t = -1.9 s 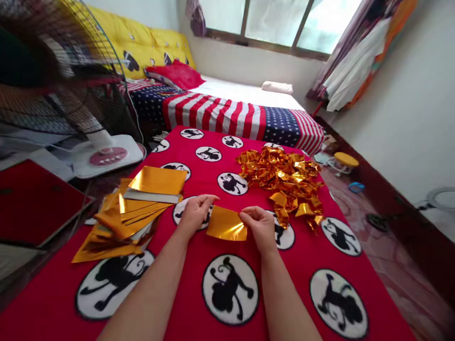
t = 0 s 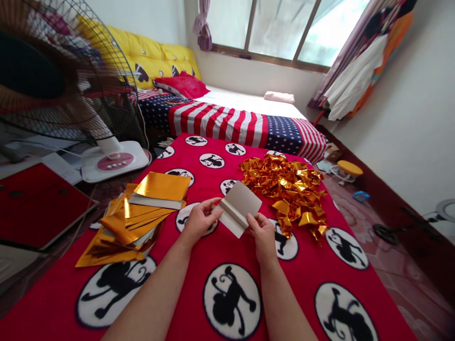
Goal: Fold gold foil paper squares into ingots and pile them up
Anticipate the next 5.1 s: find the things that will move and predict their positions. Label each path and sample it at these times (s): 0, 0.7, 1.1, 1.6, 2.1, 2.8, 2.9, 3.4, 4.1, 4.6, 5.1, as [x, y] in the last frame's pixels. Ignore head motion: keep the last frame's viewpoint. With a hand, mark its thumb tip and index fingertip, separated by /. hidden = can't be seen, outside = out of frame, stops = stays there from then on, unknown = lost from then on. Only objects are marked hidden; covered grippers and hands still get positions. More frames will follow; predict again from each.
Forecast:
gold foil paper square: [239, 208] [239, 208] [246, 203] [237, 206] [237, 218] [230, 223] stops
left hand: [224, 211]/[223, 199] [222, 210]/[222, 199] [231, 216]/[228, 199] [221, 205]/[221, 198] [226, 212]/[228, 211] [226, 211]/[225, 206] [223, 208]/[222, 202] [219, 210]/[219, 199] [227, 222]/[236, 223] [229, 216]/[227, 216] [220, 213]/[226, 214]
right hand: [248, 214]/[249, 221] [247, 216]/[247, 221] [242, 216]/[244, 215] [249, 215]/[245, 209] [243, 218]/[242, 216] [244, 216]/[249, 211] [245, 217]/[250, 214] [245, 217]/[242, 215] [249, 222]/[242, 219] [231, 217]/[234, 219] [248, 224]/[244, 221]

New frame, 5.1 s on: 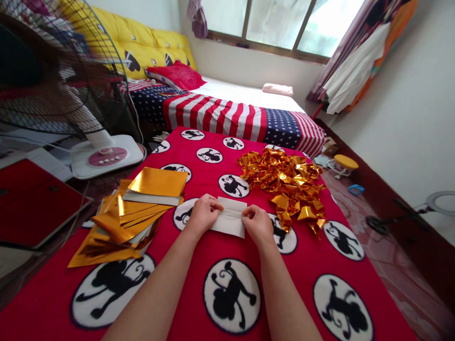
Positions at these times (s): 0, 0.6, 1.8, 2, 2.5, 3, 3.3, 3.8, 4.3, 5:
gold foil paper square: [230, 217] [230, 218] [233, 213] [233, 213] [232, 214] [232, 214] [233, 211] [232, 207] stops
left hand: [219, 209]/[224, 210] [215, 212]/[226, 213] [226, 214]/[223, 220] [225, 212]/[225, 215] [223, 216]/[217, 208] [224, 216]/[219, 205] [225, 213]/[218, 209] [228, 209]/[224, 208] [229, 205]/[225, 206] [230, 211]/[226, 206]
right hand: [247, 219]/[243, 216] [249, 230]/[240, 214] [245, 218]/[243, 221] [244, 217]/[244, 222] [244, 218]/[251, 210] [243, 217]/[245, 219] [244, 214]/[247, 217] [246, 211]/[248, 208] [245, 212]/[245, 217] [243, 214]/[244, 213]

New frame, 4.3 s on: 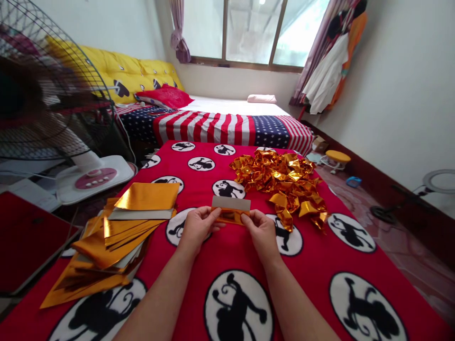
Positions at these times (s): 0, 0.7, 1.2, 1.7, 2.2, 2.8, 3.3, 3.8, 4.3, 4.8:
gold foil paper square: [231, 209] [230, 212] [231, 212] [231, 211] [230, 215] [228, 220] stops
left hand: [224, 209]/[221, 212] [226, 215]/[222, 212] [226, 213]/[222, 212] [224, 212]/[222, 212] [219, 215]/[218, 219] [217, 221]/[215, 225] [218, 221]/[216, 221] [225, 225]/[220, 222] [221, 227]/[220, 223] [220, 227]/[220, 222]
right hand: [242, 215]/[243, 221] [241, 218]/[242, 217] [243, 215]/[243, 218] [243, 215]/[243, 220] [245, 218]/[242, 221] [244, 223]/[242, 227] [243, 224]/[240, 224] [234, 223]/[239, 223] [237, 227]/[241, 223] [247, 224]/[241, 220]

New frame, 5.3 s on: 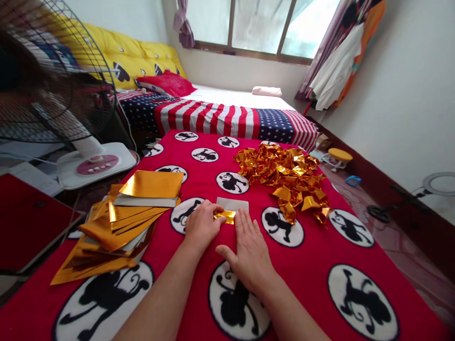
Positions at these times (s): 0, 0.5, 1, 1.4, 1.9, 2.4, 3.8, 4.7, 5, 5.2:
gold foil paper square: [231, 210] [238, 211] [228, 206] [234, 211] [237, 212] [235, 211] [233, 213] [230, 202] [227, 203] [224, 203]
left hand: [223, 217]/[223, 213] [247, 210]/[247, 196] [257, 232]/[253, 205] [230, 216]/[230, 198] [225, 215]/[228, 199] [227, 215]/[227, 197] [222, 207]/[222, 204] [219, 197]/[218, 202] [217, 196]/[213, 194] [215, 197]/[210, 194]
right hand: [217, 244]/[236, 213] [230, 241]/[241, 214] [235, 240]/[239, 212] [233, 238]/[241, 214] [200, 229]/[219, 200] [244, 228]/[253, 208] [243, 211]/[243, 209] [240, 208]/[241, 203] [245, 207]/[246, 193] [242, 216]/[235, 201]

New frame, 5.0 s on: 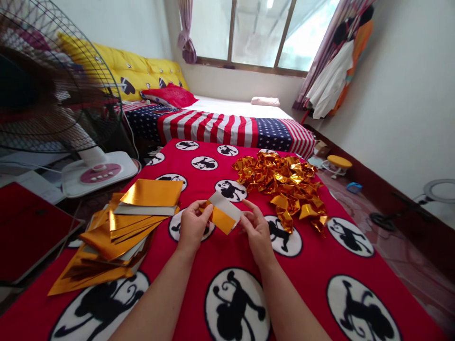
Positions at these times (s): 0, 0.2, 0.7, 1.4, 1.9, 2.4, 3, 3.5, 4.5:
left hand: [215, 205]/[211, 203] [213, 206]/[208, 202] [212, 217]/[221, 215] [226, 240]/[228, 233] [223, 229]/[222, 234] [221, 228]/[220, 232] [221, 227]/[217, 231] [220, 227]/[218, 232] [221, 227]/[221, 227]
right hand: [242, 216]/[243, 201] [239, 225]/[232, 210] [230, 230]/[223, 232] [232, 232]/[229, 232] [232, 232]/[230, 234] [231, 234]/[234, 238] [233, 232]/[235, 238] [232, 231]/[235, 237] [240, 234]/[229, 234]

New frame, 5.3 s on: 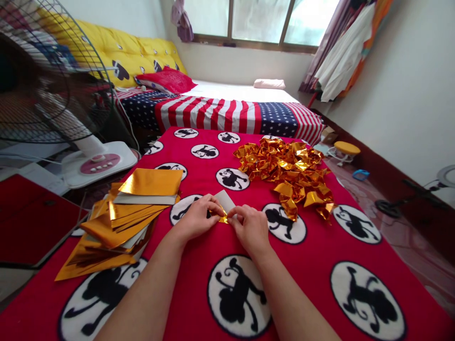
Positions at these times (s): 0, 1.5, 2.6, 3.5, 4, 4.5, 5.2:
gold foil paper square: [224, 206] [234, 205] [234, 201] stops
left hand: [218, 217]/[226, 218] [232, 217]/[235, 217] [228, 218]/[232, 216] [231, 215]/[232, 216] [232, 217]/[231, 215] stops
right hand: [231, 219]/[229, 218] [250, 209]/[245, 203] [237, 215]/[234, 215] [238, 212]/[236, 207] stops

